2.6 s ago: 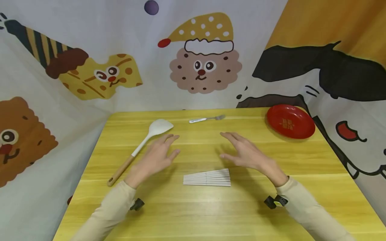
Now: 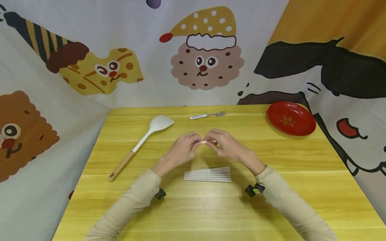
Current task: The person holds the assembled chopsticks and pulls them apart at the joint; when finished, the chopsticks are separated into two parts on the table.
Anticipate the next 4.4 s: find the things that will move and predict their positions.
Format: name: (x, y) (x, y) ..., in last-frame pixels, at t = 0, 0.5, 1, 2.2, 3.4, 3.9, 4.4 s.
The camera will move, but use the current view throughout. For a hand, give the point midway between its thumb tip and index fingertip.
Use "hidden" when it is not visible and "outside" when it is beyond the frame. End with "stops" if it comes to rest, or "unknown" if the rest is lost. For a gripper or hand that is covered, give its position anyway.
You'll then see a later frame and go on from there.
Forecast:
white chopstick tip half: (194, 143) (188, 144) (181, 130) (192, 127) stops
white chopstick handle half: (215, 141) (217, 142) (227, 130) (222, 125) stops
left hand: (202, 145) (195, 145) (187, 130) (197, 127) (201, 147) (203, 165) (203, 171)
right hand: (206, 145) (209, 143) (221, 130) (216, 125) (214, 140) (210, 161) (212, 169)

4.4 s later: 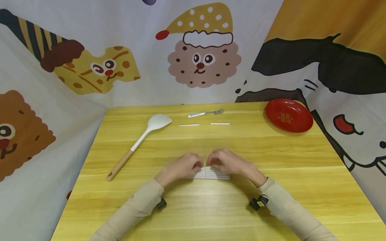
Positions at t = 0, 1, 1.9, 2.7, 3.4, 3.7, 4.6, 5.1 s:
white chopstick tip half: (194, 169) (194, 159) (192, 148) (185, 127) (189, 128) stops
white chopstick handle half: (217, 166) (216, 158) (218, 146) (225, 125) (221, 125) stops
left hand: (202, 170) (203, 161) (199, 147) (192, 126) (195, 127) (194, 129) (196, 129) (201, 153)
right hand: (211, 167) (210, 160) (211, 146) (219, 126) (217, 125) (215, 127) (216, 128) (215, 150)

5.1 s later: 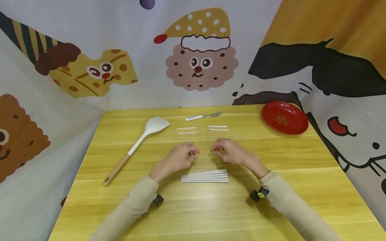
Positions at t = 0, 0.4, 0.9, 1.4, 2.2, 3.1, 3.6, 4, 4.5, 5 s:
white chopstick tip half: (192, 174) (192, 174) (193, 173) (193, 170) (191, 150) (169, 141) (158, 137) (170, 135) (181, 133) (185, 134)
white chopstick handle half: (215, 171) (215, 171) (216, 171) (215, 168) (212, 148) (234, 141) (246, 137) (236, 132) (228, 129) (221, 130)
left hand: (199, 156) (200, 168) (200, 173) (199, 169) (195, 152) unknown
right hand: (214, 152) (211, 169) (208, 171) (207, 170) (206, 150) unknown

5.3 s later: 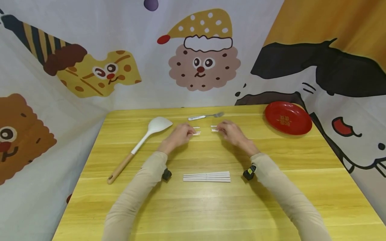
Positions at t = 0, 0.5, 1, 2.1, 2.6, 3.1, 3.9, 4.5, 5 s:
left hand: (194, 134) (195, 137) (195, 136) (195, 134) (195, 134) (194, 134) (201, 167) (201, 176) (200, 174)
right hand: (219, 130) (219, 132) (219, 133) (219, 133) (219, 133) (219, 132) (215, 162) (211, 174) (210, 173)

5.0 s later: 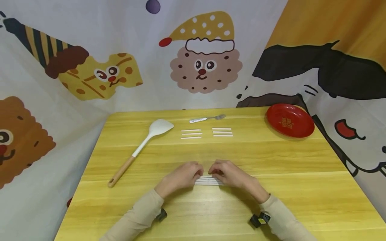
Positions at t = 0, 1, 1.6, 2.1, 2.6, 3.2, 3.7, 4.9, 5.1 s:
white chopstick tip half: (196, 177) (197, 157) (195, 154) (153, 139) (172, 143) (189, 140) (192, 140) stops
white chopstick handle half: (218, 176) (218, 156) (217, 154) (261, 150) (245, 145) (228, 139) (224, 139) stops
left hand: (202, 177) (205, 159) (202, 157) (159, 139) (177, 142) (195, 140) (197, 140) stops
right hand: (212, 176) (212, 158) (208, 156) (257, 148) (242, 144) (224, 138) (220, 139) stops

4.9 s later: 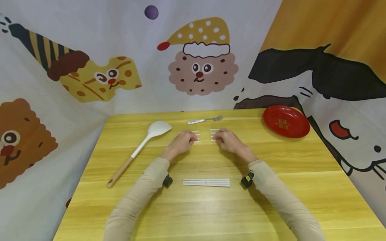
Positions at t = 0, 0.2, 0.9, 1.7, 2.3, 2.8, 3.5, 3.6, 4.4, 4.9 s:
white chopstick tip half: (195, 180) (195, 180) (195, 180) (195, 180) (194, 180) (194, 175) (193, 159) (193, 159) (171, 143) (185, 143)
white chopstick handle half: (218, 179) (218, 179) (218, 179) (218, 179) (217, 179) (216, 174) (215, 159) (215, 159) (237, 144) (228, 141)
left hand: (196, 142) (196, 142) (196, 148) (201, 180) (200, 180) (200, 175) (202, 161) (200, 160) (175, 143) (188, 142)
right hand: (216, 140) (217, 139) (218, 152) (211, 179) (211, 178) (210, 175) (208, 161) (209, 160) (233, 144) (226, 140)

